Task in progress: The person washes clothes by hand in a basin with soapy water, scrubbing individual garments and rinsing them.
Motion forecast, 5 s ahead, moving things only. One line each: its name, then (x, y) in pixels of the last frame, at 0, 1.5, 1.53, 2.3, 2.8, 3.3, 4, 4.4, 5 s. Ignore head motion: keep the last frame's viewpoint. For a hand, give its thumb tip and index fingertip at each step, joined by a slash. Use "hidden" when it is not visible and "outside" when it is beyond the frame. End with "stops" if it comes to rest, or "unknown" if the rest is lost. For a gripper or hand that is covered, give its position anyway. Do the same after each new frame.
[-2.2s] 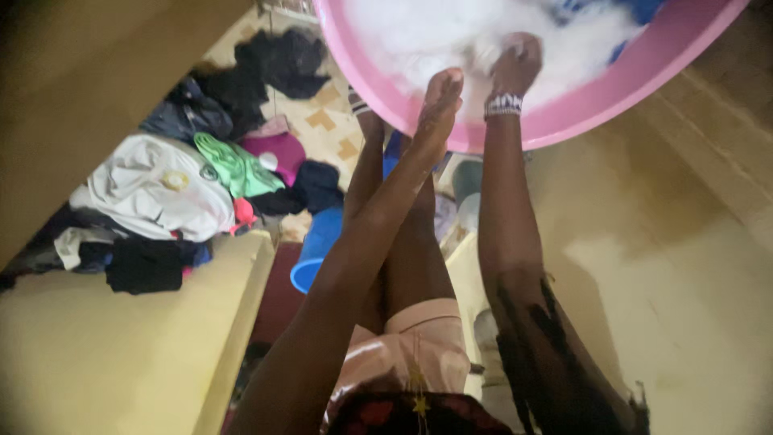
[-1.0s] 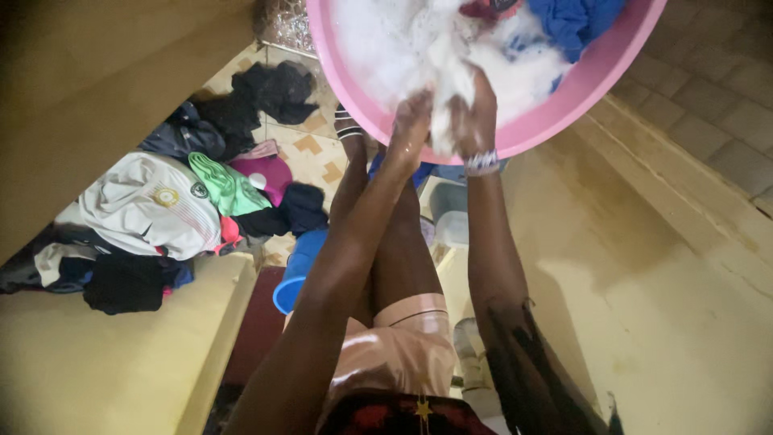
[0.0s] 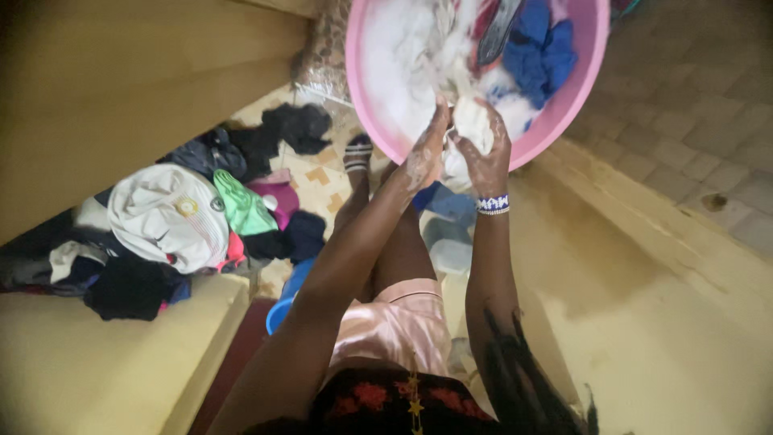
cream-white wet garment: (465, 118) (593, 114) (595, 123) (539, 194) (628, 264) (572, 158) (501, 154) (515, 90) (534, 90)
left hand: (450, 117)/(466, 117) (616, 92)/(622, 73) (617, 99)/(622, 82) (550, 71)/(529, 43) outside/(733, 75) (530, 107)/(528, 29) (473, 87)/(510, 112) (523, 48)/(542, 56) (517, 99)/(525, 121)
right hand: (454, 140)/(480, 103) (595, 138)/(590, 95) (588, 135)/(588, 91) (620, 252)/(682, 198) (704, 305)/outside (727, 189)/(743, 156) (510, 169)/(518, 152) (515, 130)/(531, 128) (542, 137)/(577, 89)

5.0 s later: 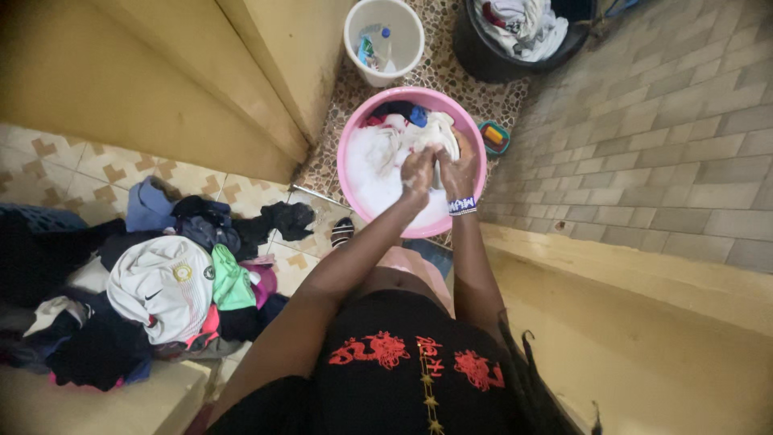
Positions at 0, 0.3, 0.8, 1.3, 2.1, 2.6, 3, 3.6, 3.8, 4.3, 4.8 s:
cream-white wet garment: (435, 138) (430, 148) (442, 138) (451, 155) (477, 153) (456, 173) (431, 166) (432, 171) (439, 170) (420, 182) (435, 167)
left hand: (430, 145)/(437, 161) (433, 117)/(440, 134) (443, 102)/(454, 114) (450, 122)/(460, 126) (415, 144)/(394, 150) (462, 163)/(462, 142) (436, 135)/(437, 134) (427, 131)/(429, 132) (427, 127)/(432, 133) (448, 137)/(454, 141) (435, 134)/(434, 154)
right hand: (439, 151)/(449, 132) (426, 183)/(422, 160) (449, 134)/(456, 131) (472, 154)/(469, 151) (516, 136)/(520, 130) (495, 157)/(494, 149) (439, 180)/(452, 157) (460, 172)/(467, 160) (475, 144)/(471, 148) (423, 149)/(428, 150) (450, 131)/(452, 141)

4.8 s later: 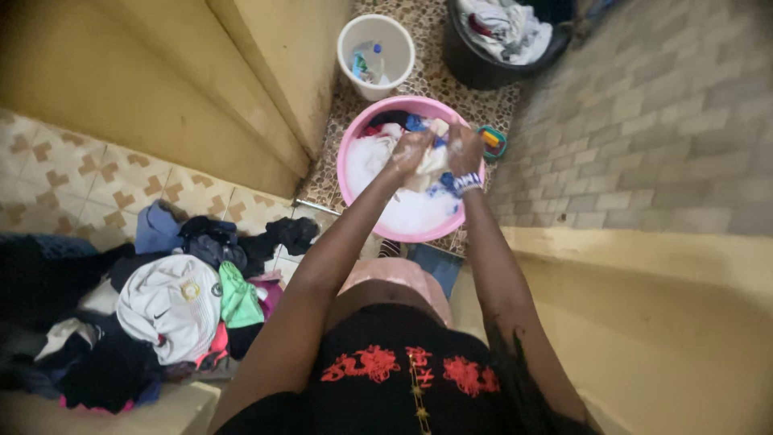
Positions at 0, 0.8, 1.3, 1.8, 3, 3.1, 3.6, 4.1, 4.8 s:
cream-white wet garment: (432, 162) (406, 217) (390, 237) (391, 214) (400, 204) (398, 209) (402, 195) (394, 195) (394, 198)
left hand: (430, 129)/(430, 149) (394, 210)/(385, 207) (382, 228)/(379, 228) (395, 205)/(394, 216) (404, 222)/(404, 221) (400, 223)/(404, 227) (397, 183)/(401, 196) (390, 186)/(395, 197) (392, 185)/(396, 189)
right hand: (444, 126)/(447, 137) (421, 213)/(425, 212) (397, 230)/(402, 229) (387, 222)/(395, 220) (403, 211)/(411, 201) (407, 211)/(405, 201) (406, 203)/(408, 202) (391, 195)/(394, 176) (393, 181)/(399, 183)

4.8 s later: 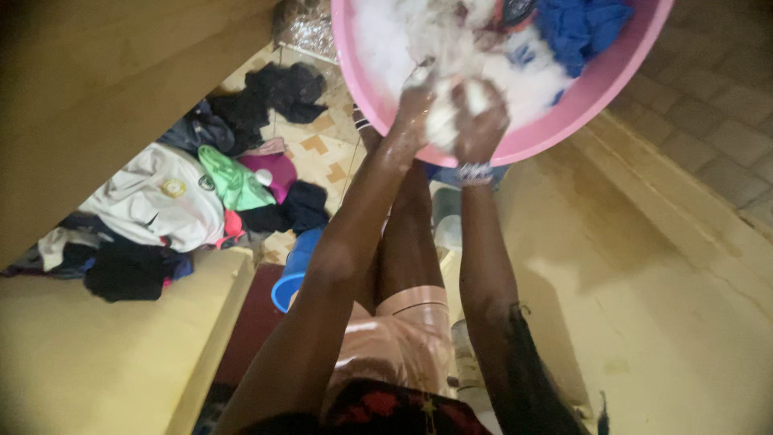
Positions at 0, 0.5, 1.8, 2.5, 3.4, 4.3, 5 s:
cream-white wet garment: (447, 106) (441, 85) (464, 102) (460, 110) (469, 113) (507, 303) outside
left hand: (446, 64)/(454, 63) (382, 48)/(406, 27) (441, 83)/(448, 92) (451, 98)/(460, 104) (454, 57)/(465, 62) (455, 273)/(502, 175) (743, 397)/outside
right hand: (450, 86)/(462, 84) (499, 85)/(491, 93) (481, 121)/(467, 129) (463, 101)/(479, 64) (507, 80)/(490, 98) (562, 334)/(615, 321) outside

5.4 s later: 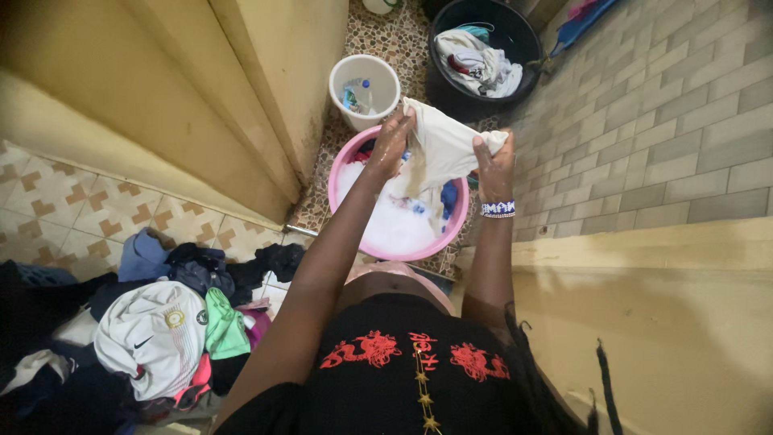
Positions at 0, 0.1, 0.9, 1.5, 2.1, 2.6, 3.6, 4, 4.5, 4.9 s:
cream-white wet garment: (440, 147) (445, 145) (439, 142) (442, 149) (423, 156) (406, 164) (409, 165) (435, 164) (430, 174) (426, 167)
left hand: (411, 111)/(424, 112) (406, 107)/(416, 106) (408, 106)/(411, 89) (431, 140)/(425, 127) (418, 168)/(416, 159) (402, 152)/(415, 165) (417, 139)/(427, 144) (430, 132)/(437, 142) (405, 129)/(435, 139) (417, 146)/(420, 131)
right hand: (477, 136)/(488, 135) (493, 137)/(496, 137) (498, 113)/(505, 116) (488, 111)/(501, 110) (423, 151)/(421, 143) (392, 177)/(404, 180) (396, 183)/(406, 171) (444, 153)/(444, 155) (446, 164)/(443, 152) (463, 155)/(465, 156)

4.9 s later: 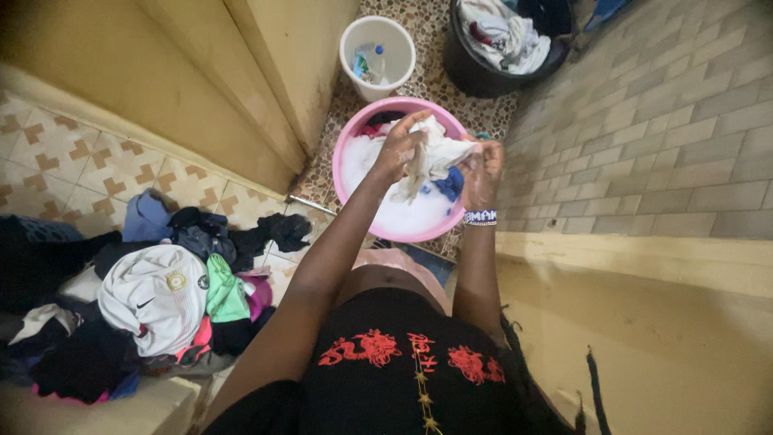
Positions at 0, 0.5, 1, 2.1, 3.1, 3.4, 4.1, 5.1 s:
cream-white wet garment: (435, 153) (434, 141) (427, 156) (425, 154) (415, 150) (415, 141) (438, 133) (437, 135)
left hand: (427, 130)/(432, 112) (404, 132)/(404, 126) (433, 148)/(431, 134) (426, 135)/(437, 134) (407, 102)/(409, 103) (408, 113)/(399, 86) (413, 125)/(412, 99) (406, 123)/(413, 118)
right hand: (475, 144)/(477, 144) (476, 121)/(482, 115) (455, 129)/(456, 129) (422, 155)/(431, 130) (441, 160)/(452, 148) (466, 133)/(477, 123) (467, 134)/(476, 124) (501, 109)/(499, 95)

